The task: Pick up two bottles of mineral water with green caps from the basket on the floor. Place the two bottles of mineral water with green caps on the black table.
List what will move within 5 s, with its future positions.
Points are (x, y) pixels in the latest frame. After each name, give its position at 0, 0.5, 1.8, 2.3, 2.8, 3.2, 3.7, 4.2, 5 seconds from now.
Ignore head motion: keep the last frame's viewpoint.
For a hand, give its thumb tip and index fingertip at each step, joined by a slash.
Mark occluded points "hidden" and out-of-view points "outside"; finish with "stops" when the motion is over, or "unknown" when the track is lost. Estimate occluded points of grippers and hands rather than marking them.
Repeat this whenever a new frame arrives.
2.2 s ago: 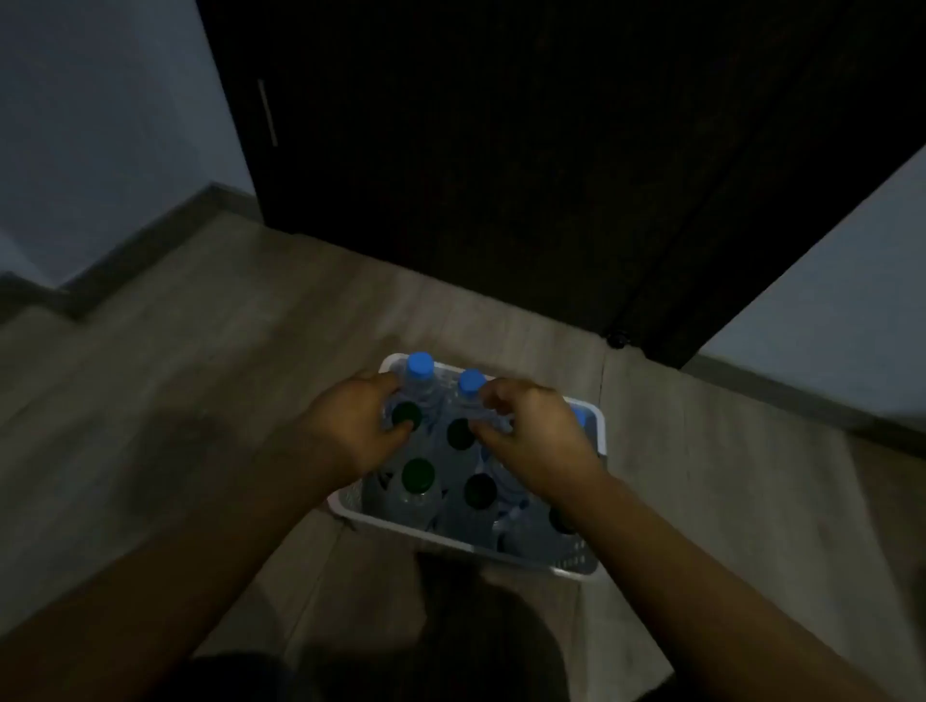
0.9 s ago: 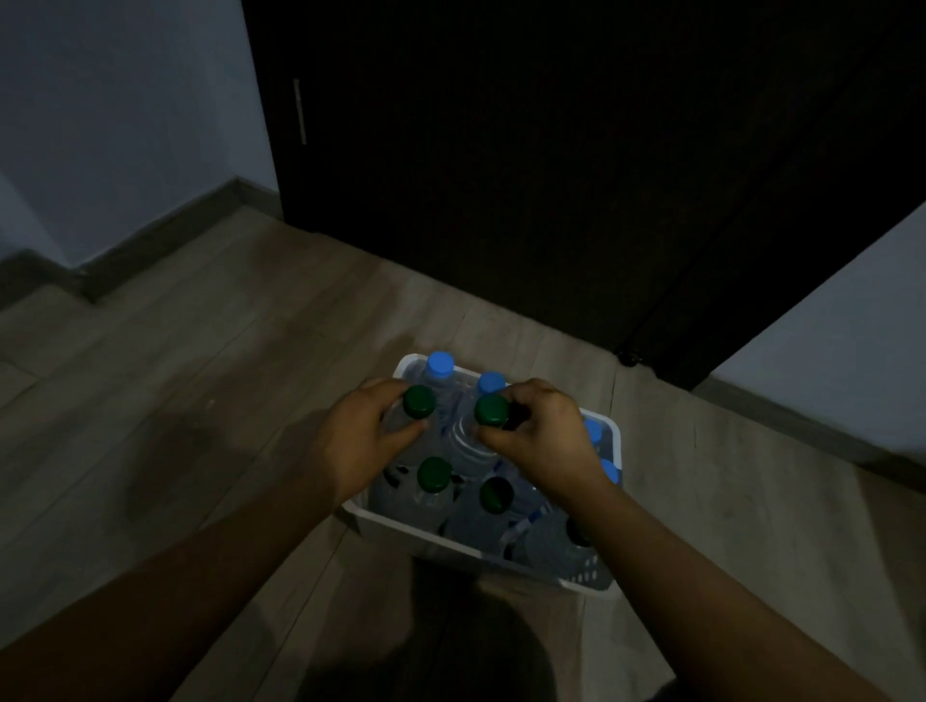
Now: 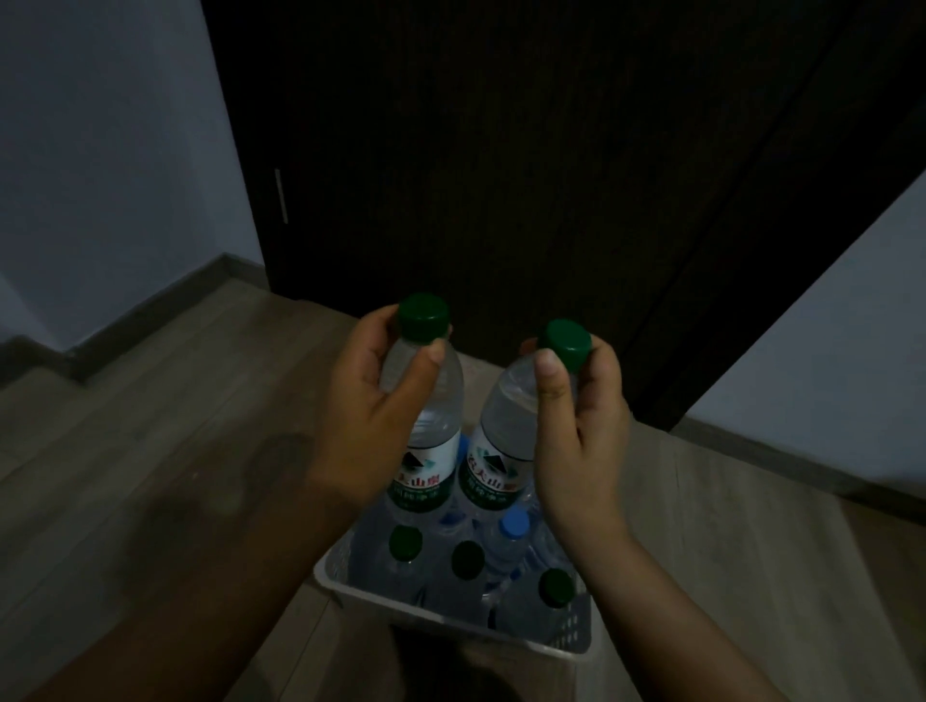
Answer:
green-capped water bottle: (425, 412) (465, 120) hidden hidden hidden hidden hidden hidden hidden
green-capped water bottle: (515, 420) (621, 65) hidden hidden hidden hidden hidden hidden hidden
left hand: (434, 341)/(436, 307) outside unknown
right hand: (548, 354)/(535, 341) (662, 1)/(634, 20) unknown

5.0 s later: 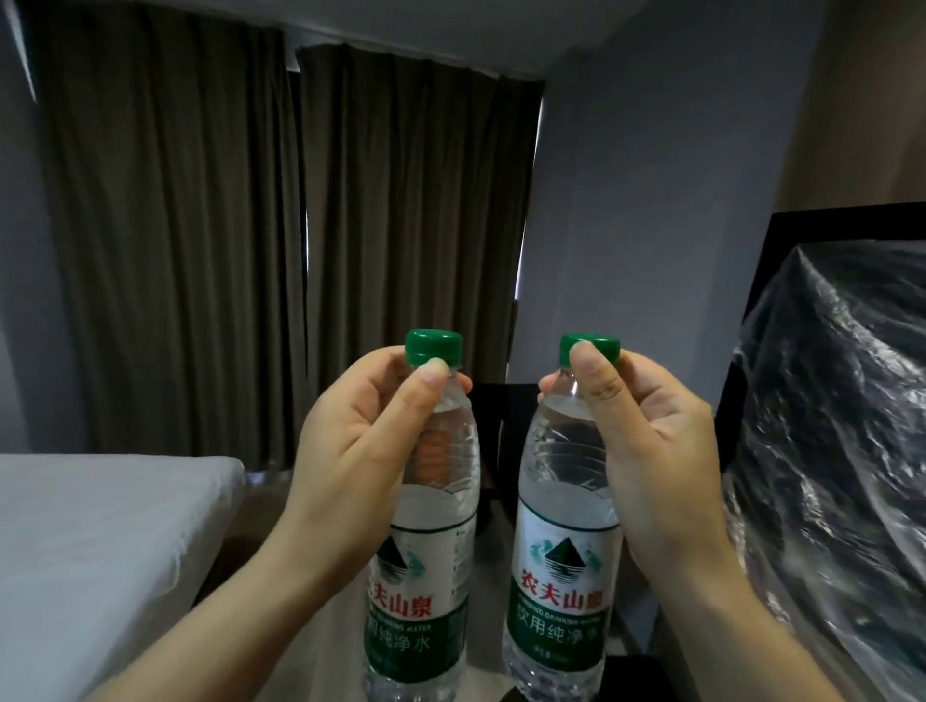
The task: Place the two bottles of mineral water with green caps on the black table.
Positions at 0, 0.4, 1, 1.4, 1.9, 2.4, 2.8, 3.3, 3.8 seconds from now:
green-capped water bottle: (425, 521) (425, 378) (388, 328) (404, 326) (436, 327) (448, 332) (462, 347) (480, 364) (485, 368)
green-capped water bottle: (569, 521) (492, 362) (420, 321) (425, 317) (456, 316) (461, 323) (473, 334) (493, 345) (495, 351)
left hand: (434, 367)/(463, 376) (429, 305)/(442, 310) (394, 289)/(403, 293) (412, 300)/(417, 299) (444, 311)/(448, 310) (457, 329)/(460, 323) (470, 347)/(473, 343) (484, 364)/(486, 360) (488, 369)/(489, 364)
right hand: (583, 355)/(552, 374) (501, 295)/(490, 307) (439, 290)/(436, 297) (446, 300)/(447, 306) (468, 314)/(473, 315) (475, 331)/(481, 333) (485, 345)/(490, 346) (499, 359)/(502, 357) (501, 365)/(504, 363)

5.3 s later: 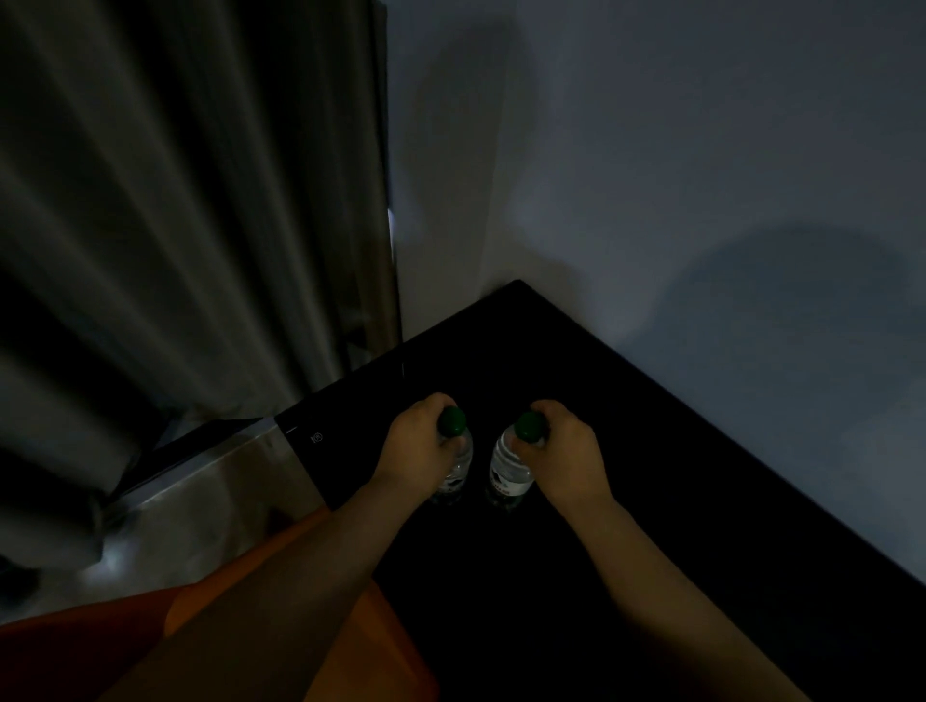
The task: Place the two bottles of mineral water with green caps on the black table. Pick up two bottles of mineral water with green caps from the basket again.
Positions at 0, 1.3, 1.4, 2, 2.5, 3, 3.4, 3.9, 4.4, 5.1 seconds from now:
left hand: (460, 434)/(456, 412) (574, 576)/(577, 529) (618, 614)/(617, 570) outside unknown
right hand: (514, 435)/(531, 408) (658, 638)/(676, 598) (700, 699)/(731, 662) unknown

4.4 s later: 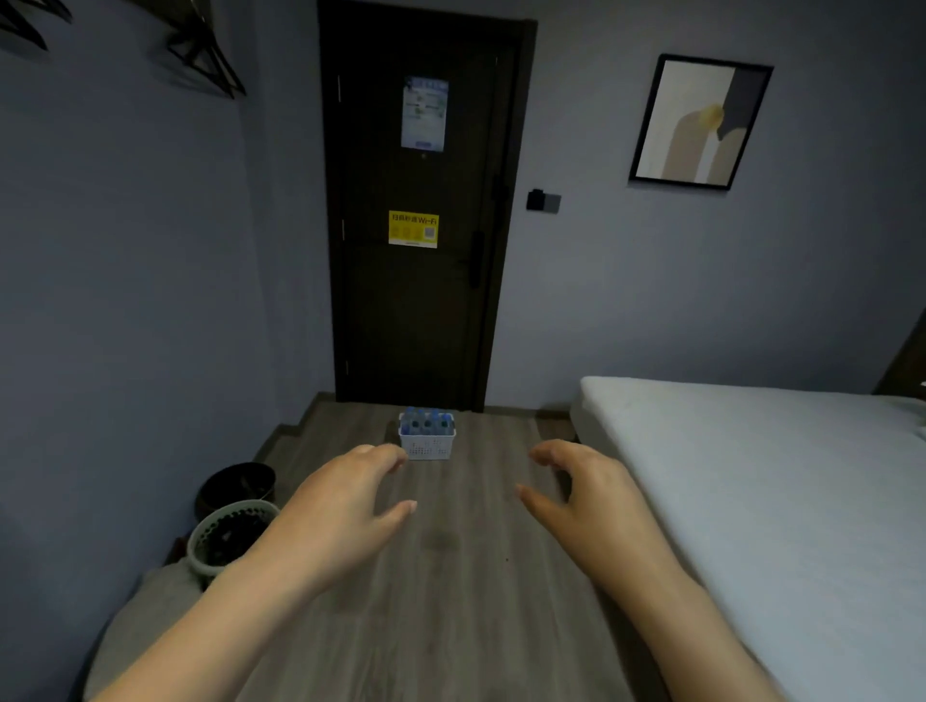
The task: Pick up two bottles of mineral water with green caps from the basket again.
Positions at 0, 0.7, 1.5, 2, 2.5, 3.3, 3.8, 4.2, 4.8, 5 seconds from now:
green-capped water bottle: hidden hidden (443, 428) (443, 428) (443, 428) (443, 428) (443, 428) (441, 428) (440, 422) (438, 410)
left hand: (423, 496)/(416, 450) (411, 326)/(411, 313) (413, 298)/(413, 293) (414, 311)/(412, 311) (422, 335)/(420, 336) (417, 395)/(416, 396) (417, 425)/(412, 422) (418, 428)/(416, 424) (416, 422)/(415, 418) (416, 413)/(416, 408)
right hand: (514, 486)/(524, 444) (463, 336)/(470, 322) (449, 306)/(451, 300) (445, 317)/(448, 314) (453, 334)/(454, 334) (444, 394)/(446, 393) (441, 425)/(444, 421) (441, 429)/(442, 424) (440, 422)/(442, 417) (439, 411)/(440, 403)

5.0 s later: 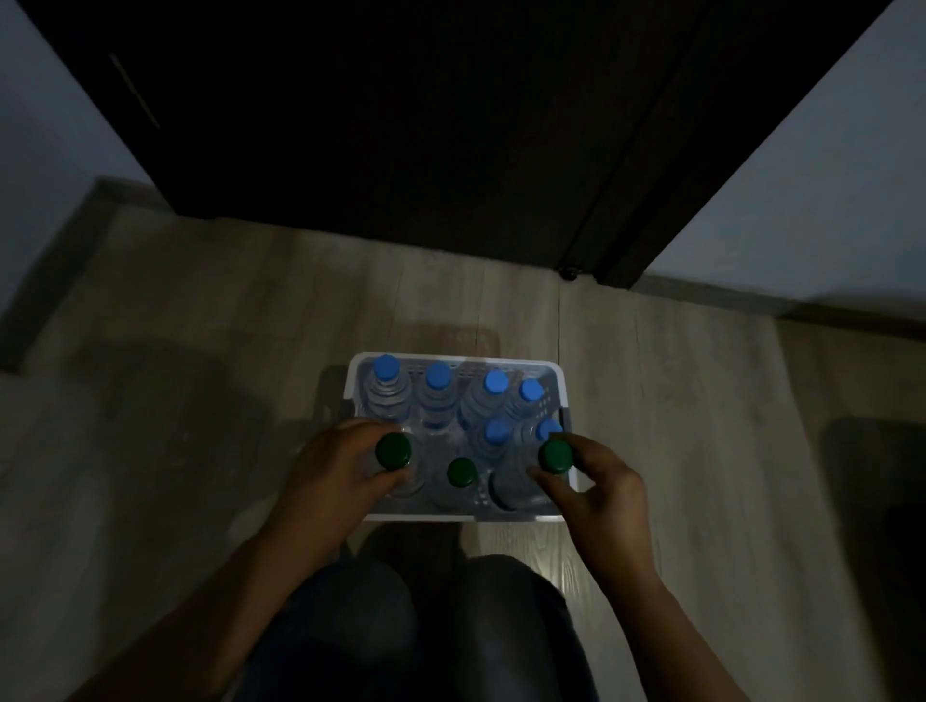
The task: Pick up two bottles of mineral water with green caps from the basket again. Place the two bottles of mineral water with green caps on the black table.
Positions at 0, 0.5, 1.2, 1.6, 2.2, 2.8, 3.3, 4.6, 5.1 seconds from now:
green-capped water bottle: (396, 463) (310, 435) hidden hidden hidden hidden hidden hidden hidden
green-capped water bottle: (530, 472) (729, 373) hidden hidden hidden hidden hidden hidden hidden
left hand: (407, 471)/(407, 433) (334, 454)/(322, 351) unknown
right hand: (534, 475)/(545, 439) (784, 401)/(800, 286) unknown

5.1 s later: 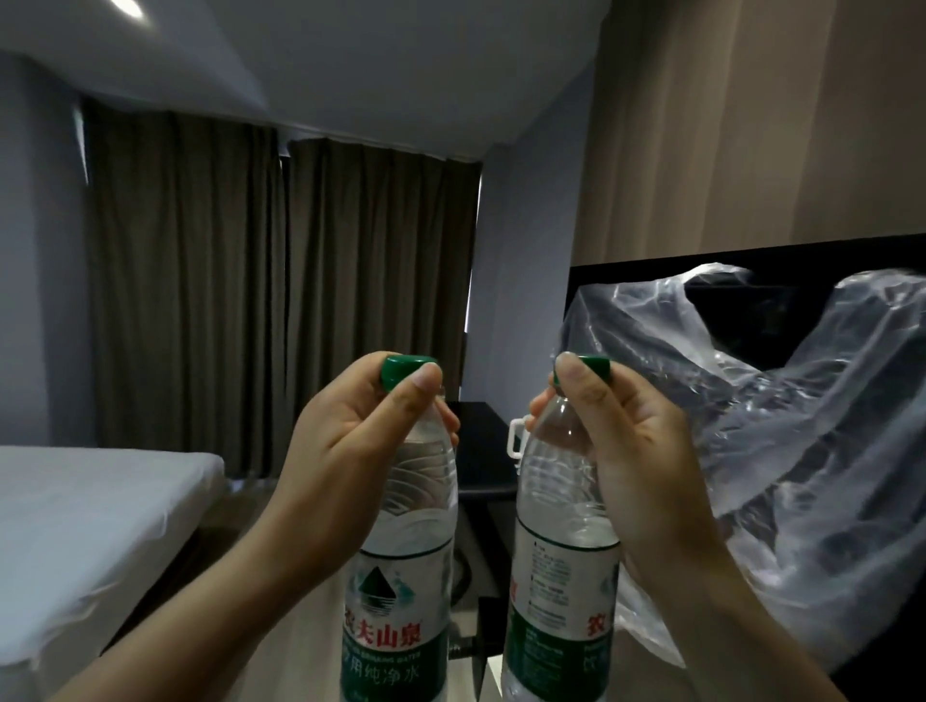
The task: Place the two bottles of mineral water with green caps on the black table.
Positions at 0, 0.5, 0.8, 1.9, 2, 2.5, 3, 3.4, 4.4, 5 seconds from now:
green-capped water bottle: (402, 538) (369, 416) (385, 379) (350, 346) (356, 345) (377, 343) (383, 344) (395, 355) (424, 387) (428, 387)
green-capped water bottle: (566, 536) (445, 417) (439, 381) (380, 347) (383, 347) (402, 344) (404, 348) (413, 357) (434, 381) (436, 384)
left hand: (439, 372)/(449, 400) (386, 341)/(393, 359) (395, 325)/(401, 339) (358, 317)/(361, 325) (364, 320)/(366, 327) (384, 322)/(386, 328) (391, 330)/(393, 336) (403, 346)/(403, 348) (430, 383)/(428, 383) (432, 384)/(431, 385)
right hand: (568, 365)/(545, 402) (450, 339)/(443, 357) (440, 326)/(435, 339) (385, 317)/(383, 327) (389, 318)/(386, 328) (406, 322)/(404, 329) (409, 331)/(409, 335) (420, 343)/(420, 347) (438, 376)/(441, 378) (438, 381)/(442, 383)

